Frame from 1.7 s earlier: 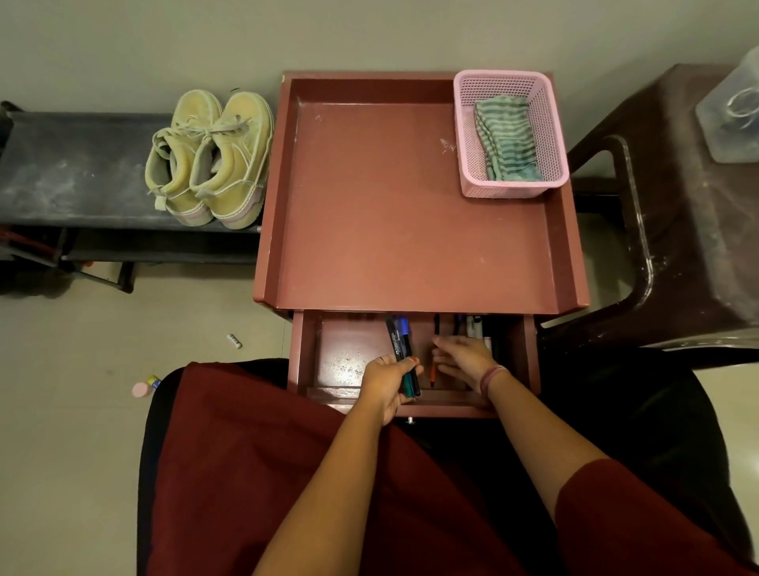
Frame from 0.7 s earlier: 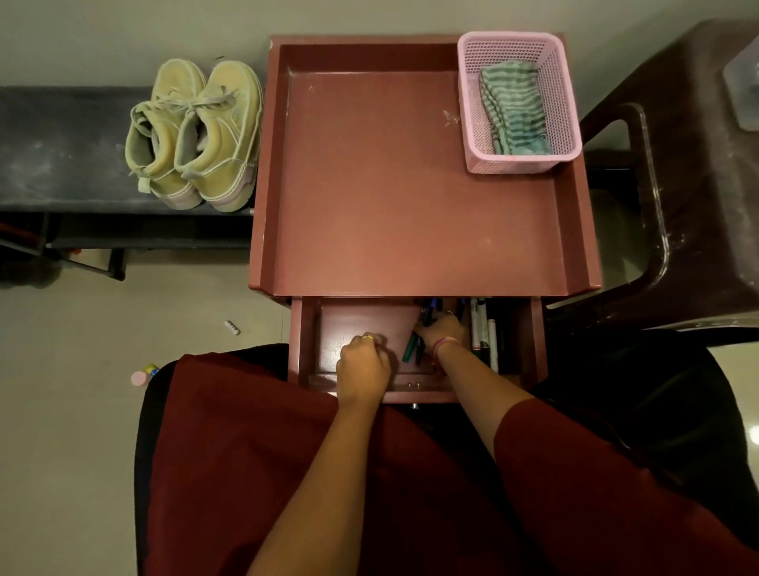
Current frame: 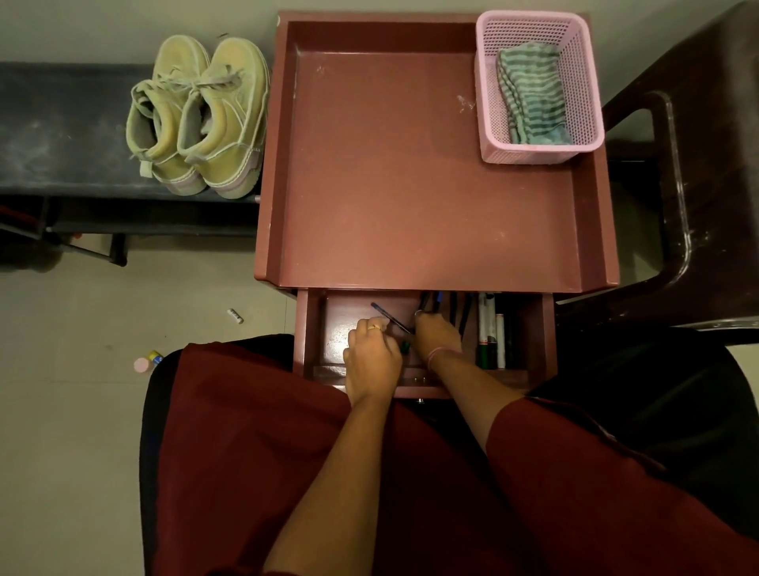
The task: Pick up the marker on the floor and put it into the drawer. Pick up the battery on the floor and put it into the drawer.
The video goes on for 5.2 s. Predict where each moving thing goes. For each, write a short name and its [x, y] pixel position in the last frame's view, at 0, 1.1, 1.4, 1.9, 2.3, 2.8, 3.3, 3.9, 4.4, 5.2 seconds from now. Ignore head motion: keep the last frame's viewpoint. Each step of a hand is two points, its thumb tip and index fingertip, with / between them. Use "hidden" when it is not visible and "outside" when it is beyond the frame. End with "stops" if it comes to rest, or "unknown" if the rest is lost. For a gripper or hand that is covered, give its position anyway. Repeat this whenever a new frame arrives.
bunch of blue and green capped markers: [417, 321] [423, 320] [439, 324] [456, 325] [455, 326] [456, 333] [456, 333] hidden hidden hidden
black pen with orange cap: [452, 314] [451, 311] [460, 314] [464, 324] [466, 332] [469, 340] [469, 340] hidden hidden hidden
left hand: [382, 337]/[385, 326] [382, 334]/[384, 320] [381, 334]/[385, 321] [380, 336]/[385, 323] [380, 334]/[384, 322] [359, 341]/[363, 331] [251, 328]/[248, 303] [36, 422]/[36, 405] [143, 458]/[143, 448] [244, 410]/[242, 399]
right hand: [412, 332]/[418, 329] [418, 341]/[409, 328] [446, 350]/[425, 334] [475, 353]/[443, 337] [481, 350]/[442, 333] [524, 323]/[483, 312] [412, 296]/[385, 281] [93, 346]/[73, 342] [104, 361]/[92, 357] [133, 332]/[129, 333]

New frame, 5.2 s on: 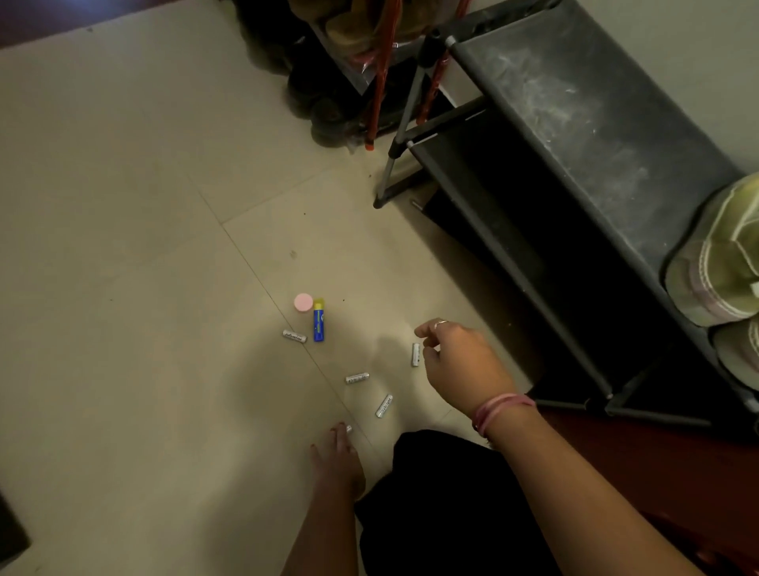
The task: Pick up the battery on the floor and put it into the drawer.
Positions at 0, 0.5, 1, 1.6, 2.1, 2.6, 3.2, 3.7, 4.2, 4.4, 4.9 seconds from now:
white battery: [346, 430] [372, 395] [416, 335] [462, 308] [462, 301] [466, 301] [479, 294] [486, 298] [470, 309] [456, 315] [471, 298]
white battery: [357, 378] [357, 378] [357, 378] [357, 378] [357, 378] [357, 378] [368, 385] [374, 366] [382, 342] [397, 306] [434, 306]
white battery: [384, 406] [384, 406] [384, 406] [384, 406] [384, 406] [384, 406] [384, 406] [391, 405] [389, 332] [408, 290] [467, 303]
left hand: [347, 463]/[345, 440] [350, 418]/[353, 422] [428, 359]/[438, 341] [300, 355]/[300, 323] [292, 361]/[288, 359] [352, 376]/[354, 375] [371, 389]/[367, 392] [394, 410]/[379, 397] [398, 339]/[402, 344] [422, 298]/[428, 298] [464, 304]/[454, 249]
right hand: [434, 342]/[414, 328] [423, 335]/[407, 329] [424, 305]/[394, 314] [461, 279]/[451, 297] [463, 270]/[448, 289] [470, 268]/[448, 284] [485, 261]/[458, 275] [492, 265]/[466, 277] [473, 276]/[459, 276] [464, 283]/[447, 280] [461, 286]/[453, 282]

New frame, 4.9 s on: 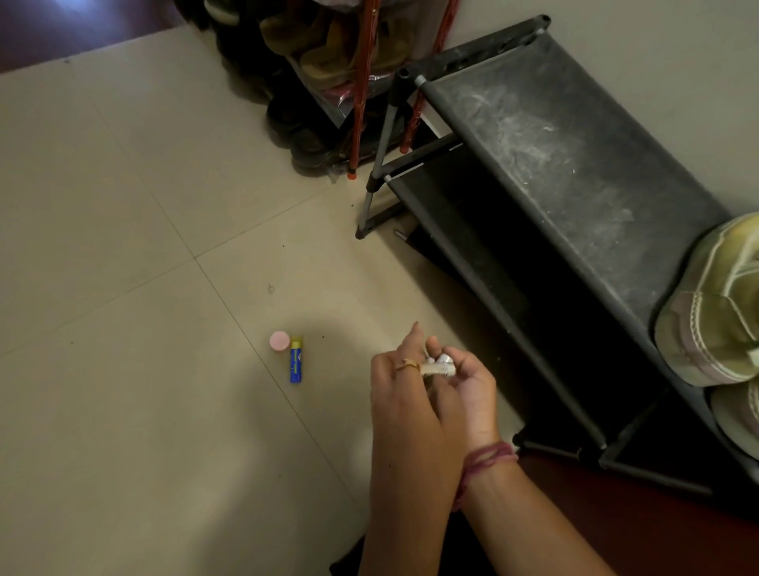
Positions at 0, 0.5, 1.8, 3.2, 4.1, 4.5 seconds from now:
white battery: [444, 360] [454, 369] [494, 398] hidden outside outside
white battery: [402, 367] [442, 365] hidden hidden hidden hidden
white battery: [436, 369] [456, 383] [478, 370] hidden hidden outside
white battery: hidden hidden [401, 386] outside hidden outside
left hand: [434, 369]/[423, 307] [435, 374]/[411, 308] [401, 408]/[398, 383] [558, 569]/[541, 527] outside outside
right hand: [435, 343]/[424, 340] [454, 334]/[434, 328] [523, 327]/[508, 356] unknown

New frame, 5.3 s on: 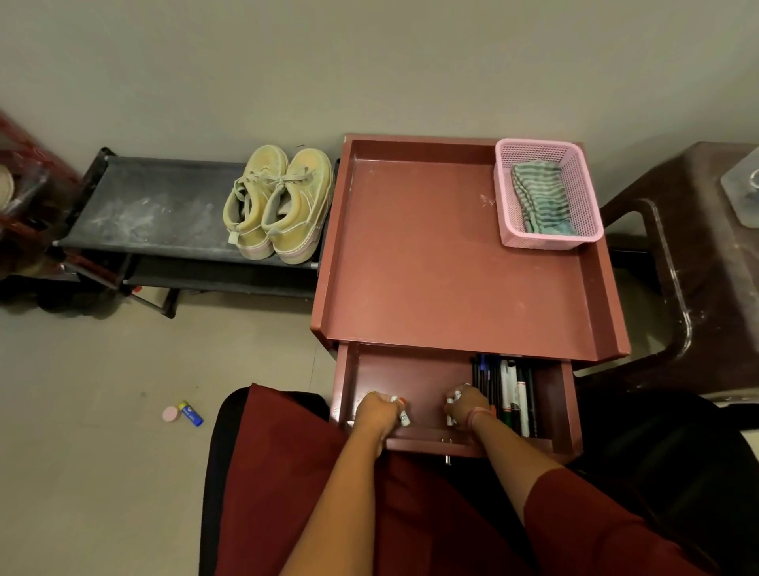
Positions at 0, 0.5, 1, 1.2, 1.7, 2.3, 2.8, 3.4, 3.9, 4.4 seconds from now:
white battery: [401, 411] [399, 410] [399, 410] [398, 409] [398, 410] [397, 408] [397, 409] [410, 398] [424, 405] [437, 410]
right hand: [449, 404]/[450, 401] [451, 396]/[452, 392] [447, 405]/[461, 393] [450, 403]/[463, 393] [465, 402]/[468, 402] [466, 389]/[467, 390] [478, 400]/[467, 398] [409, 403]/[400, 386] [427, 406]/[425, 395] [441, 409]/[438, 398]

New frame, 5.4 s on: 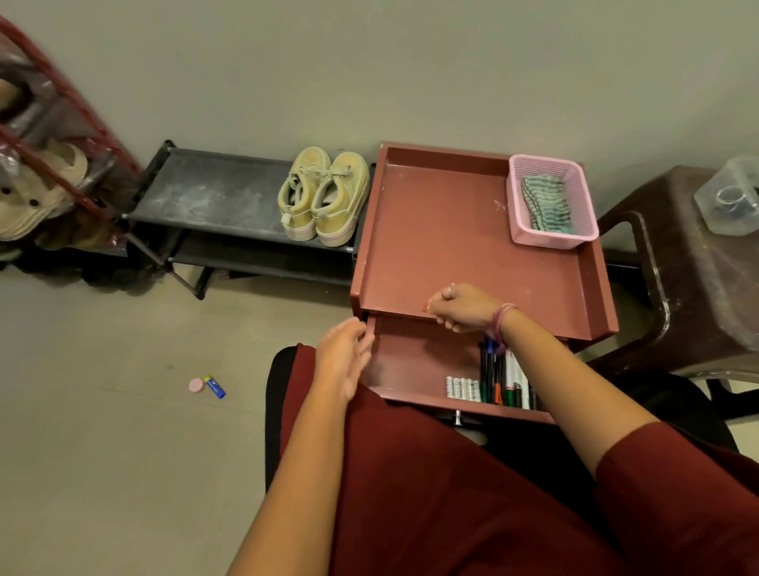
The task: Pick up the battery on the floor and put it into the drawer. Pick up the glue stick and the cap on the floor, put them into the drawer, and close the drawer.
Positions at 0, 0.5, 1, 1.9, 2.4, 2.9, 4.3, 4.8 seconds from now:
blue and yellow glue stick: [215, 387] [215, 387] [215, 387] [215, 387] [215, 386] [198, 361] [206, 354] [206, 345]
round pink cap: [196, 385] [196, 385] [196, 385] [196, 385] [196, 385] [196, 385] [207, 408] [246, 408]
left hand: [354, 327]/[353, 319] [174, 372]/[179, 365] [173, 422]/[168, 418] [223, 392]/[212, 386] [233, 392]/[227, 393] [207, 371]/[212, 372] [215, 408]/[215, 409] [260, 404]/[248, 410]
right hand: [419, 306]/[422, 315] [222, 324]/[225, 329] [173, 343]/[179, 351] [208, 355]/[202, 354] [205, 346]/[199, 341] [185, 337]/[193, 316] [195, 355]/[189, 343] [190, 348]/[196, 339]

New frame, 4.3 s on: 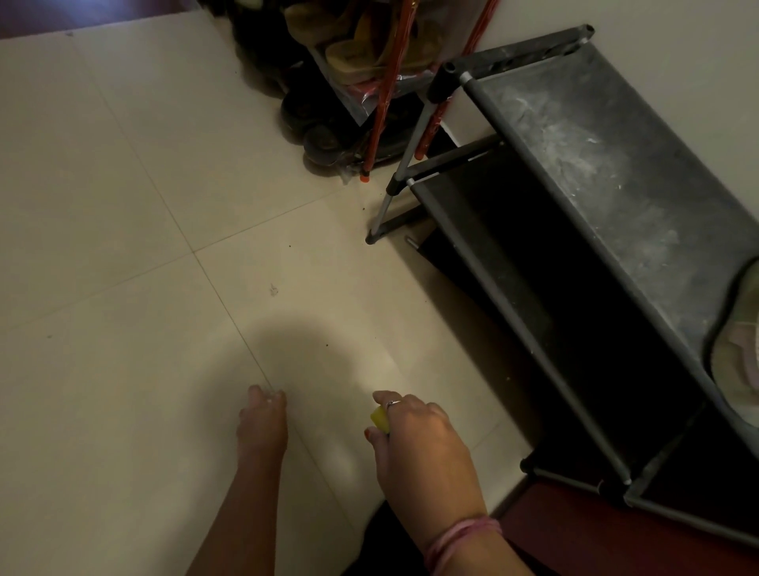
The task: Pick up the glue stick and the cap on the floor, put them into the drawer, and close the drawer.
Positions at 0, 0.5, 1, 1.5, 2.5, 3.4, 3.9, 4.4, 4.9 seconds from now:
blue and yellow glue stick: [383, 422] [393, 402] outside hidden outside outside outside outside outside
round pink cap: [269, 395] [320, 476] outside hidden outside outside outside stops
left hand: [279, 408]/[275, 406] [345, 498]/[320, 478] outside/[361, 558] unknown
right hand: [367, 407]/[369, 364] [373, 392]/[383, 370] outside/[692, 534] unknown

